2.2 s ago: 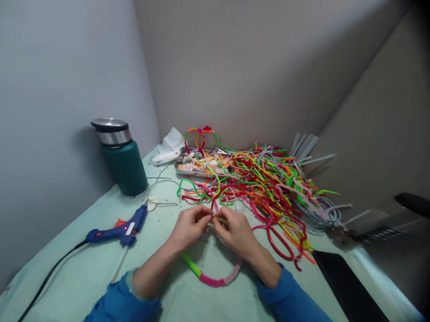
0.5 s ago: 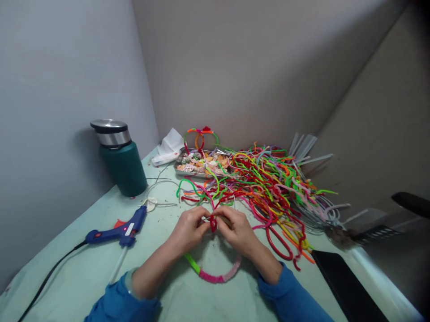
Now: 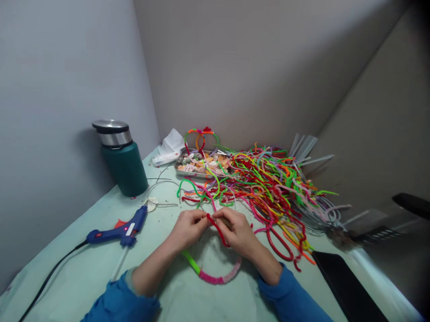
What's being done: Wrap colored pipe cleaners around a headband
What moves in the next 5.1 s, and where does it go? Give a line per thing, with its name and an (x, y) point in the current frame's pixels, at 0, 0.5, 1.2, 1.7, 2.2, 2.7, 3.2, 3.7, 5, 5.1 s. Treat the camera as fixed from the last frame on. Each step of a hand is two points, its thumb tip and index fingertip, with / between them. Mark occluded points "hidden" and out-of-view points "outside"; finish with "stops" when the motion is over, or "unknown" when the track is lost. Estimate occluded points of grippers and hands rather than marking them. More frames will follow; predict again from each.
red pipe cleaner: (218, 229) (214, 227) (219, 223) (227, 216) (211, 215) (208, 205) (210, 213) (212, 221) (204, 205) (204, 205)
left hand: (212, 218)/(210, 229) (210, 218)/(209, 232) (211, 218)/(212, 217) (208, 219)/(213, 219) (208, 217)/(212, 218) (211, 217)/(211, 224) (210, 224)/(212, 224) (210, 220)/(215, 222) (209, 220)/(213, 216) (209, 220)/(214, 217)
right hand: (219, 221)/(213, 221) (217, 224)/(213, 227) (216, 220)/(216, 222) (219, 211)/(211, 210) (215, 218)/(212, 217) (217, 218)/(214, 220) stops

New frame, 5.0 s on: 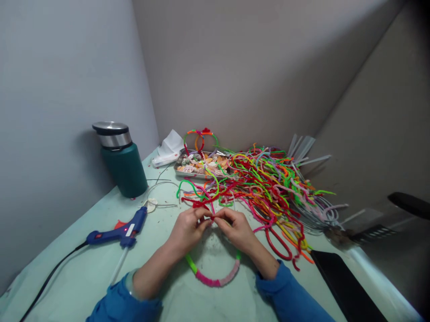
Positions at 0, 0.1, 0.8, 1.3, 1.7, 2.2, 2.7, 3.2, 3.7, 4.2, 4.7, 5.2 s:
headband wrapped in colored pipe cleaners: (228, 278) (228, 278) (228, 278) (228, 279) (229, 278) (229, 281) (229, 281) (235, 273) (243, 274) (233, 277) (240, 283) (250, 286)
red pipe cleaner: (204, 206) (203, 206) (177, 213) (203, 238) (202, 241) (196, 236) (195, 231) (188, 223) (203, 244) (201, 254) (199, 204) (212, 219)
green pipe cleaner: (187, 182) (187, 182) (184, 208) (177, 207) (177, 207) (179, 202) (188, 176) stops
left hand: (209, 220)/(212, 216) (208, 220)/(213, 217) (213, 220)/(208, 229) (210, 225)/(211, 229) (209, 223)/(212, 225) (214, 222)/(209, 233) (211, 213)/(209, 228) (204, 208)/(205, 210) (199, 209)/(203, 215) (211, 223)/(210, 232) (206, 213)/(211, 211) (211, 223)/(216, 217)
right hand: (217, 219)/(214, 221) (217, 219)/(214, 222) (217, 220)/(214, 223) (216, 221)/(214, 222) (216, 220)/(214, 222) (215, 224)/(212, 226) (216, 222)/(211, 224) (223, 214)/(222, 217) (225, 214)/(225, 217) (220, 215)/(221, 219) (219, 218)/(220, 221) (218, 222)/(220, 223)

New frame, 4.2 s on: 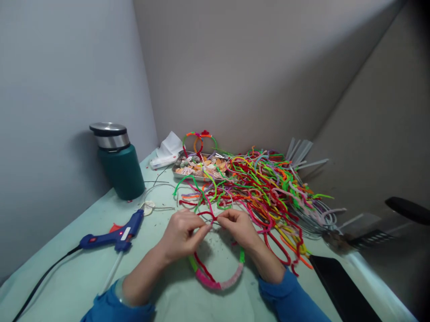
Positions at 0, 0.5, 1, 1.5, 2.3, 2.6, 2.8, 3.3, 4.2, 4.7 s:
headband wrapped in colored pipe cleaners: (230, 283) (237, 290) (247, 293) (238, 295) (226, 295) (235, 292) (238, 291) (254, 291) (238, 292) (249, 287)
red pipe cleaner: (198, 259) (197, 207) (210, 222) (154, 294) (163, 250) (169, 257) (169, 260) (183, 226) (202, 195) (212, 205)
left hand: (209, 227)/(207, 235) (203, 216)/(208, 214) (208, 226)/(213, 221) (211, 224)/(206, 229) (212, 223)/(210, 232) (211, 226)/(212, 231) (210, 226)/(213, 224) (210, 230)/(215, 228) (212, 223)/(204, 220) (210, 225)/(216, 222)

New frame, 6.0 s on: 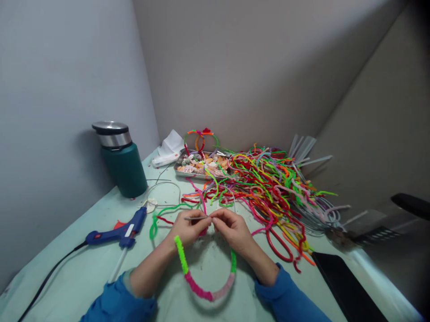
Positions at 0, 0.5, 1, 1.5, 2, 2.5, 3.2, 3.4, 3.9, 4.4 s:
headband wrapped in colored pipe cleaners: (224, 292) (228, 288) (230, 291) (225, 295) (219, 297) (224, 297) (222, 291) (221, 290) (218, 291) (212, 281)
red pipe cleaner: (167, 221) (204, 234) (201, 254) (191, 242) (180, 227) (194, 195) (191, 203) (189, 203) (154, 246) (150, 253)
pink pipe cleaner: (203, 202) (203, 202) (224, 262) stops
left hand: (213, 219)/(209, 226) (208, 222)/(210, 222) (210, 220)/(208, 221) (212, 218)/(205, 224) (210, 214)/(206, 223) (208, 213)/(210, 218) (210, 216)/(214, 216) (210, 216)/(212, 217) (211, 215)/(209, 223) (213, 222)/(213, 224)

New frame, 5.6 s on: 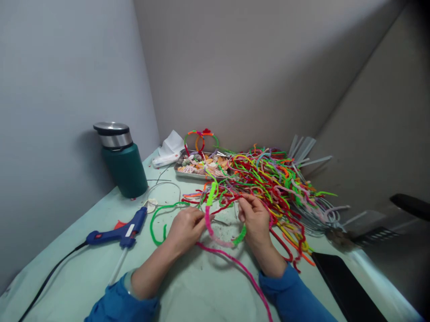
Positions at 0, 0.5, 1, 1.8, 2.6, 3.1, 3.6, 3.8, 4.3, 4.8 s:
headband wrapped in colored pipe cleaners: (224, 244) (251, 237) (256, 268) (242, 271) (226, 283) (237, 284) (235, 282) (219, 288) (151, 296) (191, 287)
red pipe cleaner: (225, 207) (200, 230) (206, 226) (181, 217) (209, 200) (209, 194) (182, 205) (178, 206) (196, 210) (210, 218)
pink pipe cleaner: (242, 266) (242, 266) (242, 266) (242, 266) (242, 266) (242, 266) (242, 266) (242, 266) (246, 270) (230, 236)
left hand: (210, 215)/(207, 226) (207, 214)/(210, 207) (212, 223)/(213, 222) (214, 223)/(209, 222) (212, 219)/(214, 211) (211, 219)/(215, 215) (210, 217)/(213, 219) (210, 214)/(212, 217) (193, 207)/(193, 208) (210, 214)/(209, 217)
right hand: (241, 198)/(242, 197) (227, 208)/(227, 217) (215, 225)/(213, 223) (212, 223)/(213, 225) (210, 221)/(212, 224) (214, 220)/(216, 223) (212, 219)/(213, 222) (215, 214)/(213, 220) (215, 237)/(216, 239) (219, 203)/(217, 209)

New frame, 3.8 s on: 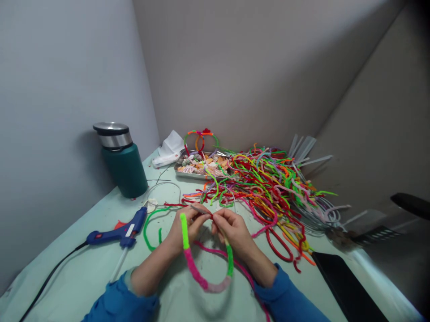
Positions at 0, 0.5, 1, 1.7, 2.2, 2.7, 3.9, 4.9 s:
headband wrapped in colored pipe cleaners: (219, 288) (150, 296) (191, 287) (203, 285) (265, 225) (267, 235) (268, 233) (248, 236)
red pipe cleaner: (178, 206) (196, 210) (210, 218) (175, 211) (216, 202) (193, 220) (230, 202) (205, 200)
pink pipe cleaner: (243, 269) (245, 270) (228, 237) (226, 192) (222, 252) stops
left hand: (210, 214)/(211, 217) (192, 207)/(192, 208) (209, 214)/(209, 217) (212, 218)/(211, 221) (206, 212)/(210, 206) (211, 220)/(216, 214) (214, 224)/(213, 222) (212, 220)/(212, 219)
right hand: (214, 214)/(213, 220) (215, 237)/(216, 239) (219, 203)/(216, 209) (215, 220)/(215, 223) (236, 203)/(237, 208) (219, 216)/(220, 223) (217, 223)/(219, 229) (212, 224)/(211, 225)

